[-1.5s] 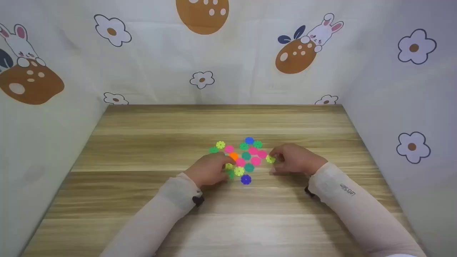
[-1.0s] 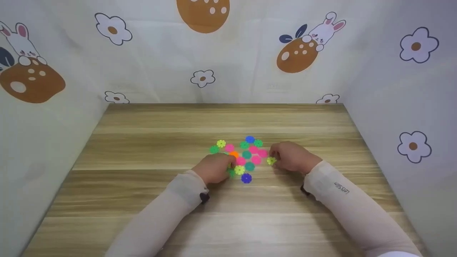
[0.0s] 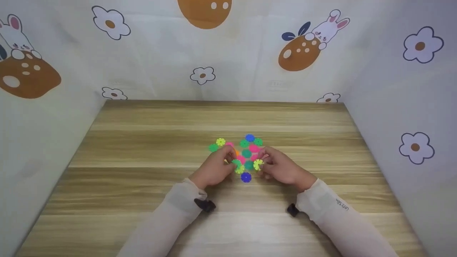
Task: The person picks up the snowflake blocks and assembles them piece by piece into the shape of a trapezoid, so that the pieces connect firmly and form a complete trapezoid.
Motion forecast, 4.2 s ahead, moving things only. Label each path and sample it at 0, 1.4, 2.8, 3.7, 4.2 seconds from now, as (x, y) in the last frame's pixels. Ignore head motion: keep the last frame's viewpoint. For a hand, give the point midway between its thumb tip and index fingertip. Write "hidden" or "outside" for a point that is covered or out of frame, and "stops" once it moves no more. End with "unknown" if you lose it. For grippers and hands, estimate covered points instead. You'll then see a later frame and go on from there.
yellow snowflake block: (258, 164) (251, 167) (244, 159) (244, 160) (246, 163)
dark blue snowflake block: (246, 177) (246, 177) (251, 182) (257, 160) (255, 163)
right hand: (257, 165) (249, 169) (248, 185) (253, 160) (251, 164)

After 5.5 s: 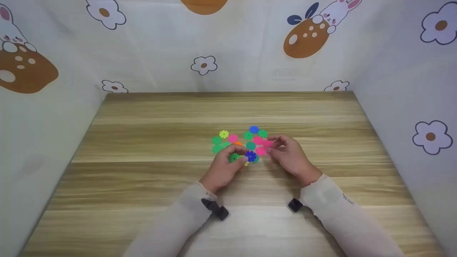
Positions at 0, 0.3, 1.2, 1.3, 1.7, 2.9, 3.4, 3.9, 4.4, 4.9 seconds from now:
pink snowflake block: (268, 143) (268, 144) (275, 158) (273, 158) (262, 153) (258, 154) stops
pink snowflake block: (261, 151) (261, 151) (261, 151) (261, 151) (261, 151) (261, 151) (261, 151) (261, 151) (262, 158) (267, 165)
right hand: (264, 148) (268, 149) (271, 161) (269, 161) (259, 154) (254, 155) (253, 157) (261, 147) (261, 160) (264, 167)

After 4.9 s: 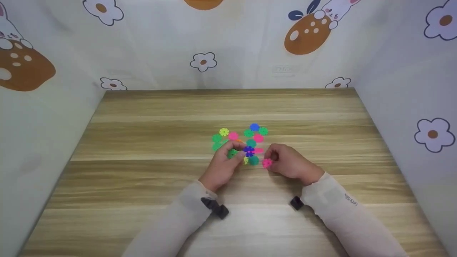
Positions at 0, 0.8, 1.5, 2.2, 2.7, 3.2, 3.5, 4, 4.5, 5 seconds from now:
green snowflake block: (232, 153) (231, 153) (230, 152) (227, 138) (236, 140) (239, 142) (240, 144) (245, 148) (247, 150) (249, 152)
dark blue snowflake block: (248, 151) (247, 151) (247, 151) (236, 154) (236, 158) (236, 161) (236, 162) (239, 166) (240, 167) (235, 158)
pink snowflake block: (258, 151) (257, 150) (256, 151) (239, 164) (235, 168) hidden hidden hidden hidden hidden
pink snowflake block: (267, 163) (267, 147) (264, 151) (242, 171) (233, 174) (232, 177) (231, 177) (232, 180) (233, 180) hidden
teal snowflake block: (253, 161) (253, 161) (253, 161) (253, 161) (253, 161) (260, 169) (263, 171) (259, 150) stops
left hand: (243, 152) (242, 151) (238, 147) (226, 140) (232, 140) (235, 143) (237, 144) (243, 148) (246, 151) (248, 153)
right hand: (265, 165) (265, 148) (262, 152) (244, 173) (255, 162) (257, 172) (261, 175) (257, 152) stops

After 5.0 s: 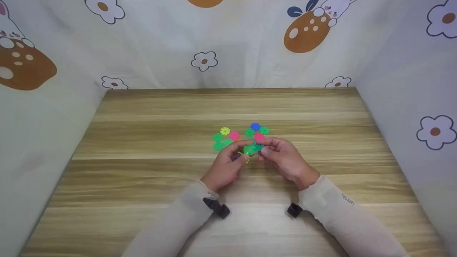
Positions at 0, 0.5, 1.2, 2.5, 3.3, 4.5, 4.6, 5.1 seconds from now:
green snowflake block: (249, 150) (249, 150) (243, 144) (236, 142) (236, 146) (238, 150) stops
teal snowflake block: (258, 148) (258, 148) (251, 142) (243, 139) hidden (248, 150) stops
yellow snowflake block: (245, 160) (245, 160) (245, 160) (260, 168) (257, 146) stops
left hand: (249, 151) (249, 150) (244, 145) (233, 143) (239, 145) (242, 149) stops
right hand: (255, 149) (256, 150) (253, 148) (257, 173) (257, 147) stops

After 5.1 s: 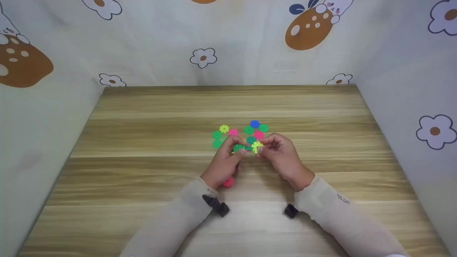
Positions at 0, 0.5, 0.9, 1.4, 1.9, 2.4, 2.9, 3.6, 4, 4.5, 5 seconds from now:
green snowflake block: (264, 128) (264, 128) (264, 128) (264, 128) (265, 132) (268, 149) (269, 153) (264, 142) stops
right hand: (257, 149) (257, 149) (257, 144) (263, 141) (267, 141) (266, 150) (266, 157) (260, 143) (258, 143) (257, 145) (255, 143)

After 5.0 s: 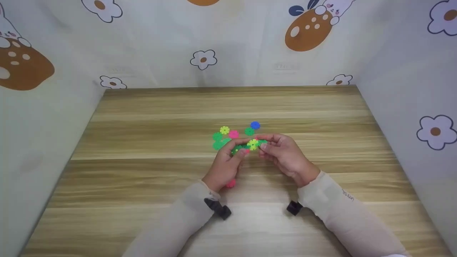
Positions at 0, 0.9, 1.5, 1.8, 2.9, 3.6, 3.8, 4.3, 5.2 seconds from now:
green snowflake block: (236, 149) (234, 148) (235, 148) (235, 148) (235, 149) (238, 152) (243, 148) (251, 132) (264, 158)
yellow snowflake block: hidden hidden hidden hidden hidden hidden hidden (245, 138) (256, 157)
dark blue snowflake block: hidden hidden hidden hidden hidden hidden (239, 166) (239, 143) (248, 155)
pink snowflake block: (231, 183) (230, 182) (230, 183) (230, 183) (230, 184) (228, 185) (232, 180) (225, 150) (232, 152)
teal snowflake block: (244, 147) (242, 145) (243, 146) (243, 146) (243, 147) (250, 147) (251, 148) (259, 135) (268, 166)
yellow snowflake block: (253, 144) (250, 142) (250, 144) (251, 144) (250, 145) (256, 150) (260, 145) (267, 138) (271, 175)
green snowflake block: (262, 143) (259, 141) (259, 143) (259, 143) (259, 144) hidden hidden hidden (274, 183)
pink snowflake block: (260, 141) (263, 147) (267, 159) (268, 161) (266, 143) (272, 146) (276, 141) (279, 148) (275, 191)
left hand: (246, 146) (242, 144) (242, 145) (242, 145) (242, 146) (245, 148) (242, 147) (234, 143) (243, 151)
right hand: (255, 144) (262, 148) (263, 162) (264, 164) (263, 142) (256, 146) (262, 141) (269, 136) (252, 160)

